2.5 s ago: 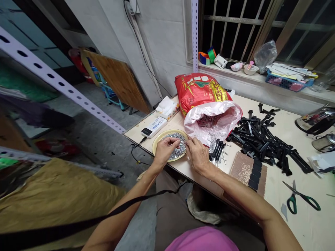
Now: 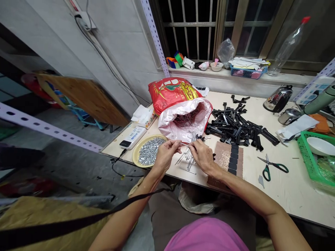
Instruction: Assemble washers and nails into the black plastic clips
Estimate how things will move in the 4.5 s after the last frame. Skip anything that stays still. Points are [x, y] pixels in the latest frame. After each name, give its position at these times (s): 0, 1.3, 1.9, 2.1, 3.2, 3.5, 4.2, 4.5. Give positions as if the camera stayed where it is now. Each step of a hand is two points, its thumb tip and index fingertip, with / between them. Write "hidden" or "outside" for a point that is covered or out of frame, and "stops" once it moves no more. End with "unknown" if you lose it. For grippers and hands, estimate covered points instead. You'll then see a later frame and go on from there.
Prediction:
black plastic clip: hidden hidden hidden [172, 165] [168, 165] [169, 163] [183, 165] [189, 167]
silver nail: [185, 144] [184, 142] [180, 141] [183, 140] [194, 141] [197, 141] [208, 145] [212, 148]
left hand: [182, 141]/[180, 143] [185, 143]/[184, 148] [181, 143]/[180, 146] [183, 141]/[184, 143] [192, 145]/[195, 147] [195, 143]/[196, 146] [208, 149]/[211, 151] [221, 157]/[222, 160]
right hand: [190, 146]/[188, 147] [184, 143]/[184, 145] [182, 140]/[179, 142] [185, 138]/[182, 139] [197, 143]/[195, 145] [200, 143]/[196, 146] [210, 146]/[208, 147] [221, 156]/[220, 156]

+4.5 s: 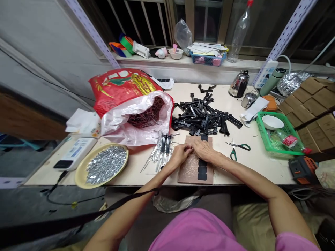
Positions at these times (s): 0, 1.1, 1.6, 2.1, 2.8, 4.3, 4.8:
black plastic clip: [153, 169] [179, 171] [177, 169] [168, 167] [160, 164] [165, 160] [165, 160]
silver nail: [179, 143] [193, 152] [192, 147] [184, 144] [178, 144] [181, 141] [181, 142]
left hand: [191, 149]/[193, 153] [194, 153]/[194, 154] [193, 149]/[196, 148] [184, 146]/[187, 142] [178, 147]/[181, 148] [180, 144]/[182, 145] [180, 144]/[183, 146]
right hand: [192, 148]/[192, 148] [197, 148]/[196, 149] [194, 144]/[196, 143] [188, 144]/[184, 146] [178, 142]/[178, 145] [181, 139]/[180, 142] [182, 140]/[182, 143]

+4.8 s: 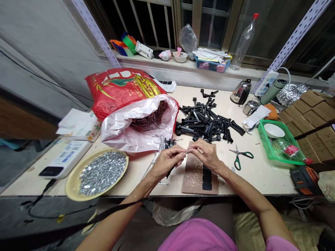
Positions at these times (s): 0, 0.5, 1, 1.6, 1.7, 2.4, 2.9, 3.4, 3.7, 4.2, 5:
black plastic clip: [170, 171] [170, 173] [170, 173] [169, 175] [168, 177] [174, 165] [177, 158] [184, 160] [188, 160] [196, 162] hidden
silver nail: [187, 151] [188, 151] [188, 151] [188, 151] [188, 151] [187, 151] hidden hidden hidden [194, 147] [212, 145]
left hand: [187, 154]/[189, 155] [189, 154]/[190, 154] [188, 154]/[188, 154] [189, 153]/[190, 154] [189, 154]/[190, 154] [189, 154]/[189, 154] [189, 155]/[193, 156] [191, 156]/[191, 156] [193, 158]/[195, 160] [196, 148]/[192, 145] [199, 170]/[200, 153]
right hand: [188, 150]/[187, 151] [189, 149]/[189, 151] [189, 149]/[186, 151] [189, 149]/[189, 151] [189, 148]/[188, 150] [190, 149]/[187, 150] [190, 151]/[191, 154] [192, 151]/[191, 152] [187, 152]/[195, 156] [194, 152]/[191, 154] [218, 145]/[216, 147]

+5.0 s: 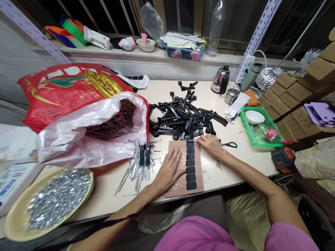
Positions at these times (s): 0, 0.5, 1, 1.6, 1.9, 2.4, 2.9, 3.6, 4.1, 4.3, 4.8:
black plastic clip: [142, 154] [142, 154] [142, 154] [142, 154] [142, 154] [142, 154] hidden hidden hidden hidden [141, 163]
silver nail: [195, 140] [196, 143] [191, 171] [182, 219] hidden hidden hidden hidden hidden hidden hidden
silver nail: hidden hidden hidden hidden hidden hidden hidden [105, 158] [59, 178] [60, 178] [79, 169]
left hand: [183, 168]/[181, 150] [179, 167]/[178, 150] [178, 166]/[179, 151] [156, 157]/[159, 155] [135, 159]/[135, 159] [37, 198]/[49, 198] [52, 188]/[64, 182] [70, 179]/[73, 182] [44, 181]/[48, 183] [45, 182]/[46, 184] [67, 173]/[71, 174]
right hand: [200, 139]/[200, 141] [203, 148]/[201, 151] [198, 151]/[198, 155] [180, 216]/[184, 228] [171, 210]/[169, 224] [142, 159]/[143, 161] [141, 161]/[146, 163] [111, 157]/[106, 159] [79, 179]/[57, 181] [84, 177]/[56, 179] [103, 170]/[78, 170]

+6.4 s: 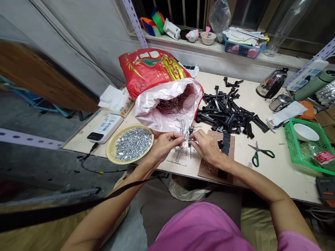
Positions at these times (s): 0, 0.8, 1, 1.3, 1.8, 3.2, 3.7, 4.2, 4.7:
black plastic clip: [220, 144] [237, 147] [258, 149] [257, 146] [249, 167] hidden hidden hidden hidden
black plastic clip: [192, 135] [192, 135] [192, 135] [192, 135] [192, 135] [192, 135] [192, 135] [187, 136] [181, 138]
silver nail: [187, 140] [204, 143] [229, 142] [230, 139] hidden hidden hidden hidden hidden
left hand: [187, 139]/[183, 139] [192, 137]/[194, 137] [204, 154]/[204, 146] [207, 168]/[214, 148] [206, 168]/[213, 149] [139, 136]/[142, 136] [138, 138]/[139, 141] [131, 137]/[133, 139] [134, 132]/[137, 133]
right hand: [189, 141]/[189, 140] [212, 142]/[209, 143] [234, 142]/[231, 144] [235, 143]/[234, 148] [232, 156]/[231, 161] [200, 175]/[191, 177] [189, 144]/[189, 149] [183, 138]/[179, 140] [147, 137]/[138, 133]

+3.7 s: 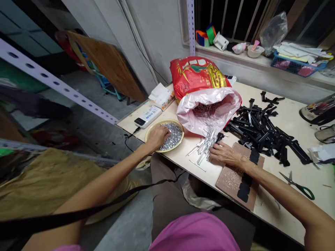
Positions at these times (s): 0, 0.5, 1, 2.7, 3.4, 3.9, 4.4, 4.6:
black plastic clip: [219, 138] [215, 141] [209, 144] hidden [254, 184] [254, 183] [257, 179] [257, 181]
silver nail: hidden hidden [176, 128] [217, 152] [229, 156] stops
left hand: [169, 133]/[169, 135] [166, 130]/[166, 132] [173, 127]/[173, 129] [218, 152]/[214, 150] [234, 157]/[225, 154] [229, 157]/[224, 154] [229, 156]/[222, 154] [234, 157]/[226, 156]
right hand: [213, 152]/[211, 156] [211, 145]/[205, 145] [180, 134]/[174, 129] [217, 155]/[216, 154] [230, 159]/[227, 158] [229, 159]/[227, 159] [230, 161]/[227, 163] [230, 159]/[227, 162]

